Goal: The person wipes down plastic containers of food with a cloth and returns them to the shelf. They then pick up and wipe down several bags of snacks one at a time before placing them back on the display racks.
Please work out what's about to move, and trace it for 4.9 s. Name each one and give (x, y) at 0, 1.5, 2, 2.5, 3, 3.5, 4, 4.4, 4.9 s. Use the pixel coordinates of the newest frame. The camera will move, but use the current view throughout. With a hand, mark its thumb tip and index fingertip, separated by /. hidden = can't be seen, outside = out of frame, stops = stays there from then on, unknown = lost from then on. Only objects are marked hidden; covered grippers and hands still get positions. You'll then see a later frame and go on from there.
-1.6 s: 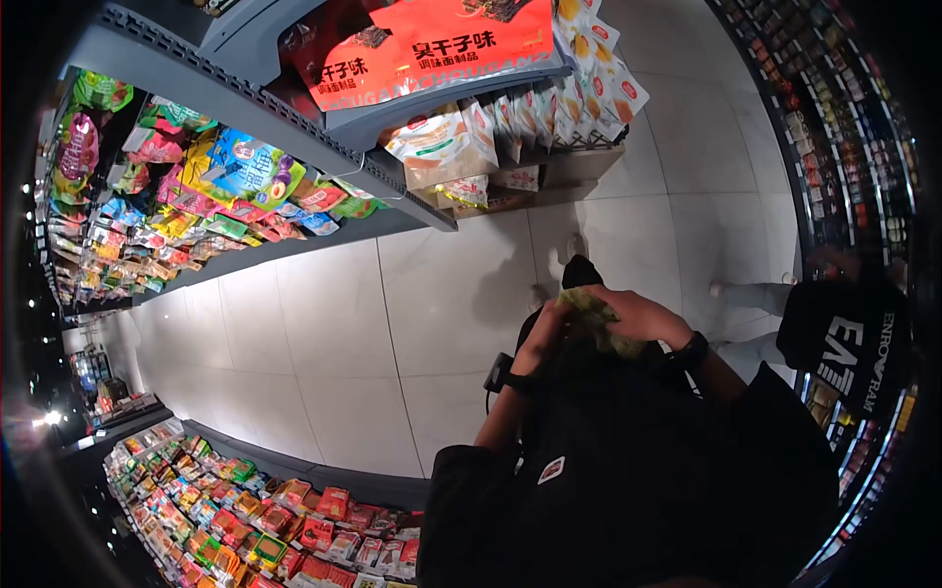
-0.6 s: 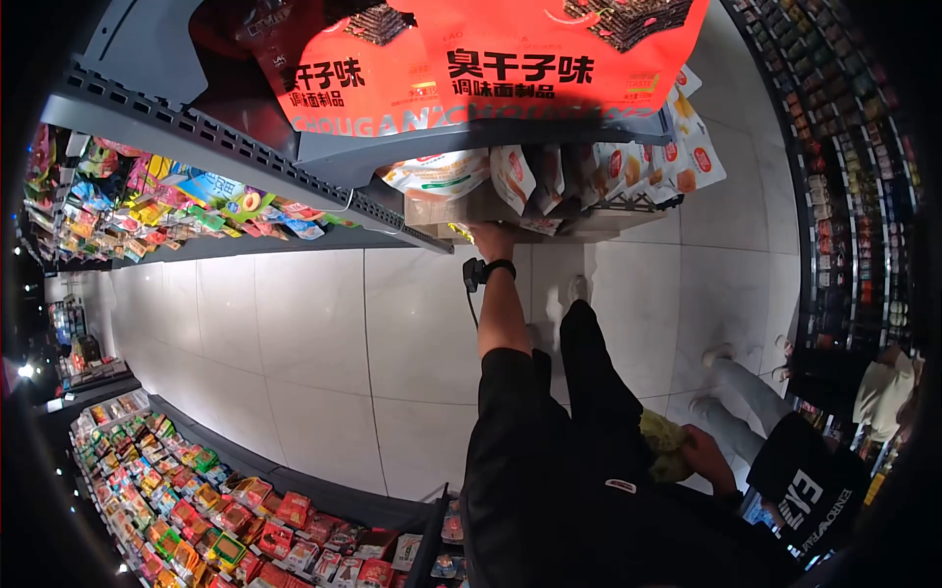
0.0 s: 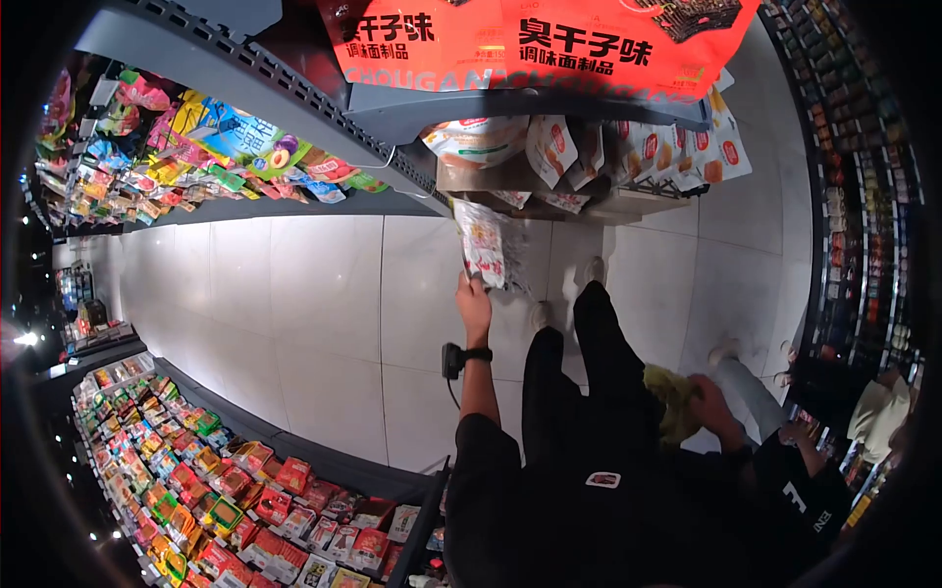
green cloth: (671, 403) (581, 351) (595, 350) (551, 408) (638, 334) (555, 424) (521, 406) (654, 309) (655, 300)
white and gold sunflower seed bag: (483, 243) (633, 437) (579, 437) (590, 415) (557, 431) hidden hidden hidden (591, 319)
left hand: (478, 277)/(479, 271) (591, 450)/(608, 428) (560, 454)/(572, 419) (529, 409)/(561, 391) (504, 407)/(556, 393) unknown
right hand: (694, 399)/(691, 381) (604, 404)/(579, 390) (622, 400)/(608, 382) (579, 460)/(566, 452) (634, 390)/(633, 353) (585, 443)/(556, 428) (564, 452)/(547, 442) (655, 354)/(652, 326) (664, 304)/(656, 284)

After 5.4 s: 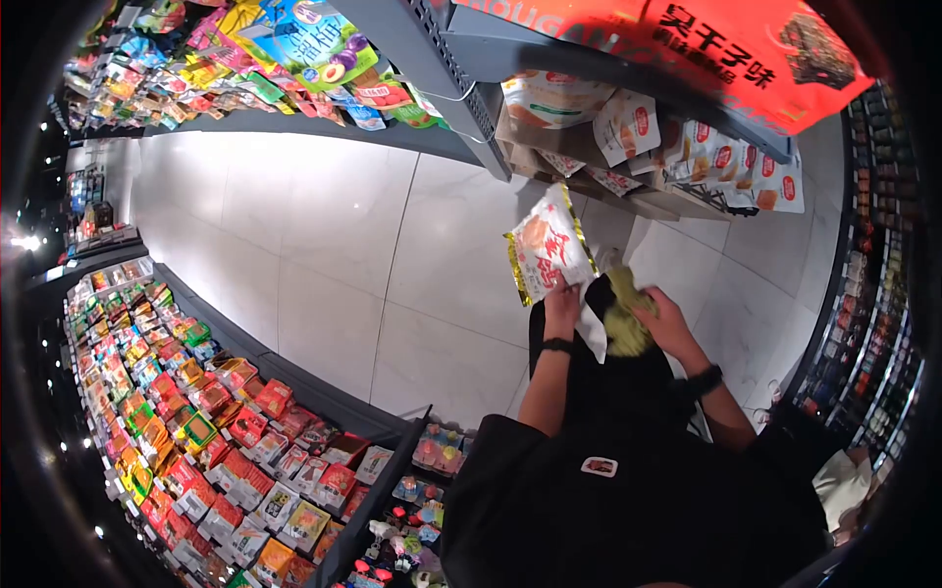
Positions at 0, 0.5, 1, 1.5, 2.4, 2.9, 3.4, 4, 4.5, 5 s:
green cloth: (626, 312) (679, 423) (669, 441) (669, 434) (692, 415) (691, 289) (673, 319) (828, 301) (863, 210) (850, 154)
white and gold sunflower seed bag: (551, 250) (555, 190) (546, 166) (543, 162) (534, 161) (553, 170) (553, 170) hidden hidden hidden
left hand: (562, 270)/(564, 260) (564, 204)/(562, 194) (566, 162)/(568, 159) (576, 165)/(568, 160) (545, 169)/(553, 173) (591, 321)/(586, 300) (675, 308)/(670, 299) (822, 293)/(818, 282) (792, 208)/(775, 215) (767, 193)/(757, 185)
right hand: (642, 314)/(645, 298) (689, 431)/(696, 420) (672, 452)/(678, 446) (676, 448)/(680, 441) (703, 417)/(706, 407) (701, 277)/(693, 270) (699, 334)/(697, 316) (841, 313)/(838, 292) (871, 221)/(863, 197) (862, 157)/(847, 144)

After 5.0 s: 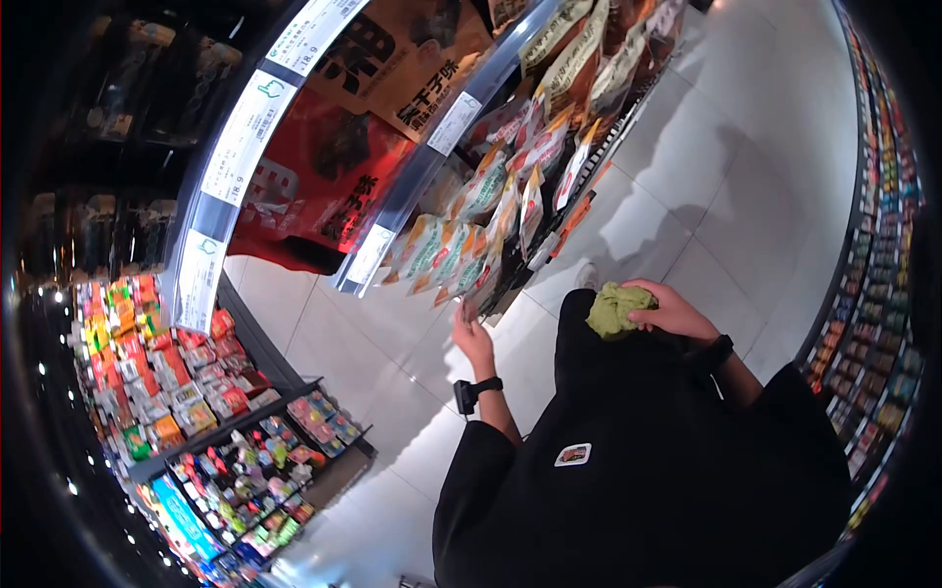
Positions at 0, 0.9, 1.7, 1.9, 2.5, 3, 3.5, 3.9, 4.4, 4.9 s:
green cloth: (617, 309) (694, 284) (610, 339) (608, 285) (630, 283) (611, 281) (641, 266) (655, 259) (615, 241) (633, 274)
white and orange osmanthus fruit bar pouch: (483, 288) (634, 320) (603, 314) (598, 323) (555, 331) (465, 318) (482, 300) stops
white and orange osmanthus fruit bar pouch: (530, 215) (530, 215) (530, 215) (530, 215) (530, 215) (530, 215) (530, 215) (528, 207) (529, 269) (551, 277)
left hand: (474, 312)/(468, 302) (583, 333)/(601, 296) (559, 323)/(586, 287) (564, 332)/(583, 294) (548, 338)/(543, 316) (464, 316)/(455, 311) (539, 285)/(516, 284) (519, 243)/(513, 236) (514, 289)/(519, 270) (511, 324)/(536, 277)
right hand: (636, 318)/(628, 296) (692, 265)/(676, 245) (642, 342)/(613, 355) (640, 304)/(610, 314) (617, 293)/(604, 274) (612, 287)/(603, 270) (639, 268)/(633, 252) (655, 259)/(649, 243) (604, 244)/(590, 223) (606, 252)/(595, 254)

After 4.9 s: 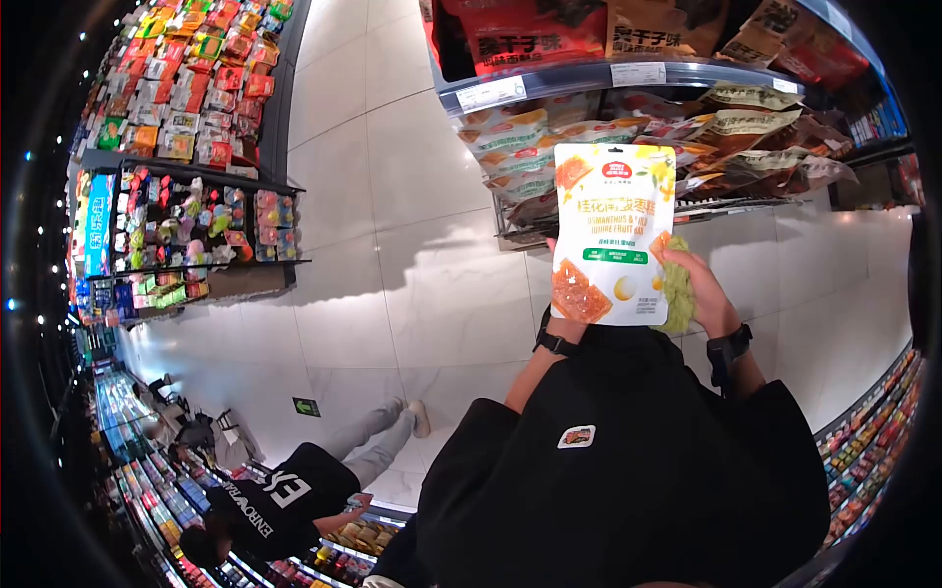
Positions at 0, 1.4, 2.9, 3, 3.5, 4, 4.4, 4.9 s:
green cloth: (676, 287) (637, 250) (691, 276) (688, 284) (700, 304) (714, 310) (760, 280) (770, 227)
white and orange osmanthus fruit bar pouch: (612, 235) (600, 239) (616, 174) (633, 168) (643, 175) (643, 175) hidden hidden
white and red rose fruit bar pouch: (677, 187) (677, 187) (677, 187) (677, 187) (677, 187) (682, 185) (698, 182) (749, 216)
left hand: (550, 242)/(601, 226) (567, 253)/(614, 241) (592, 191)/(596, 179) (609, 181)/(615, 170) (625, 206)/(627, 195) (654, 203)/(662, 184) (679, 200)/(675, 190) (734, 236)/(738, 222)
right hand: (673, 252)/(659, 248) (658, 303)/(636, 266) (703, 289)/(705, 275) (702, 300)/(703, 285) (718, 324)/(719, 306) (728, 323)/(733, 309) (775, 285)/(778, 268) (780, 280)/(770, 257)

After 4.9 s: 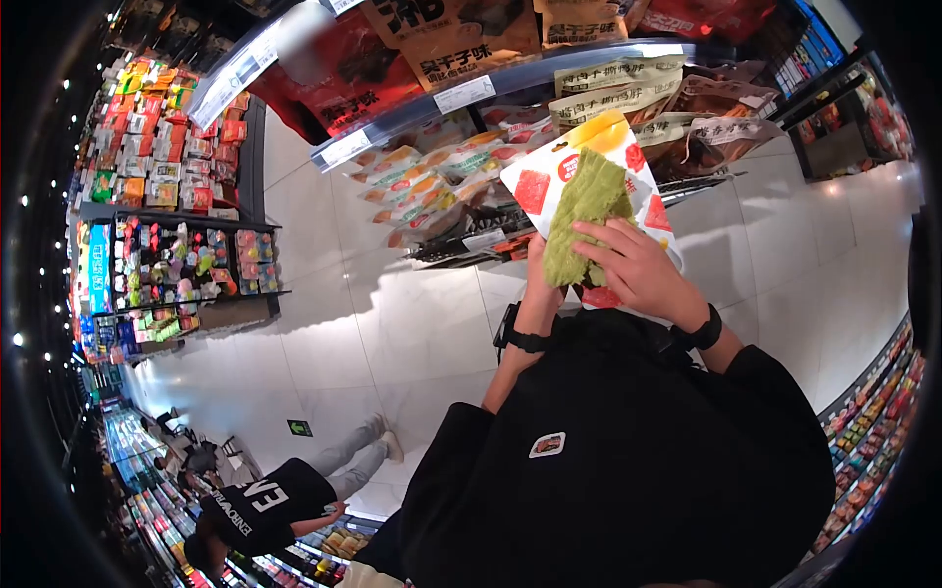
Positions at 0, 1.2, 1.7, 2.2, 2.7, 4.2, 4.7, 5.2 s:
green cloth: (584, 213) (592, 211) (528, 183) (612, 172) (647, 212) (486, 284) (528, 268) (556, 259)
white and red rose fruit bar pouch: (592, 206) (621, 224) (600, 236) (578, 196) (633, 162) (539, 194) (554, 192) (552, 187)
left hand: (568, 230)/(577, 215) (583, 211)/(566, 190) (579, 221)/(554, 185) (637, 242)/(646, 200) (646, 276)/(671, 244) (504, 279)/(490, 275) (533, 259)/(533, 249) (557, 243)/(570, 236)
right hand: (612, 269)/(586, 246) (661, 273)/(642, 241) (631, 291)/(606, 252) (646, 241)/(616, 214) (688, 183)/(655, 177) (573, 185)/(556, 178) (585, 217)/(559, 195) (686, 231)/(685, 214)

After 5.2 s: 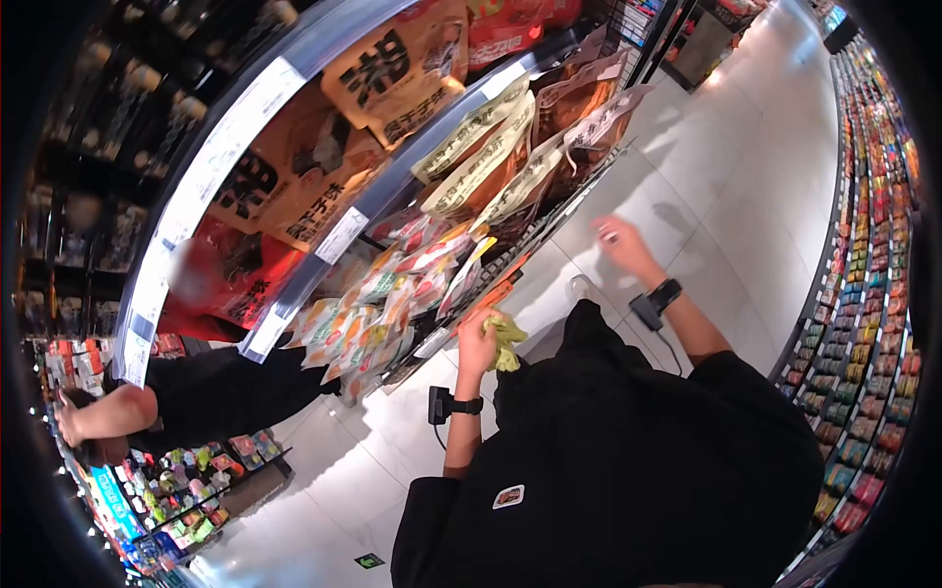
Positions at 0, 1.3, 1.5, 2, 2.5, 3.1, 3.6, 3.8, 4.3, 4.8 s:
green cloth: (503, 340) (631, 155) (627, 168) (667, 206) (705, 228) (650, 179) (699, 197) (671, 171) (681, 129) (686, 101)
large roasted duck neck snack bag: (601, 126) (624, 145) (625, 178) (630, 212) (656, 157) (680, 131) (668, 113) (655, 142) (652, 164) (687, 112)
left hand: (497, 325)/(505, 312) (603, 124)/(600, 132) (634, 175)/(612, 147) (693, 202)/(673, 160) (731, 232)/(732, 196) (677, 187)/(655, 159) (713, 201)/(715, 171) (700, 184)/(662, 155) (668, 180)/(664, 164) (726, 155)/(700, 131)
right hand: (608, 240)/(599, 226) (701, 177)/(672, 162) (693, 205)/(666, 194) (690, 260)/(662, 233) (710, 194)/(688, 179) (732, 180)/(704, 161) (715, 141)/(698, 139) (710, 151)/(687, 150) (709, 169)/(684, 173) (718, 145)/(695, 142)

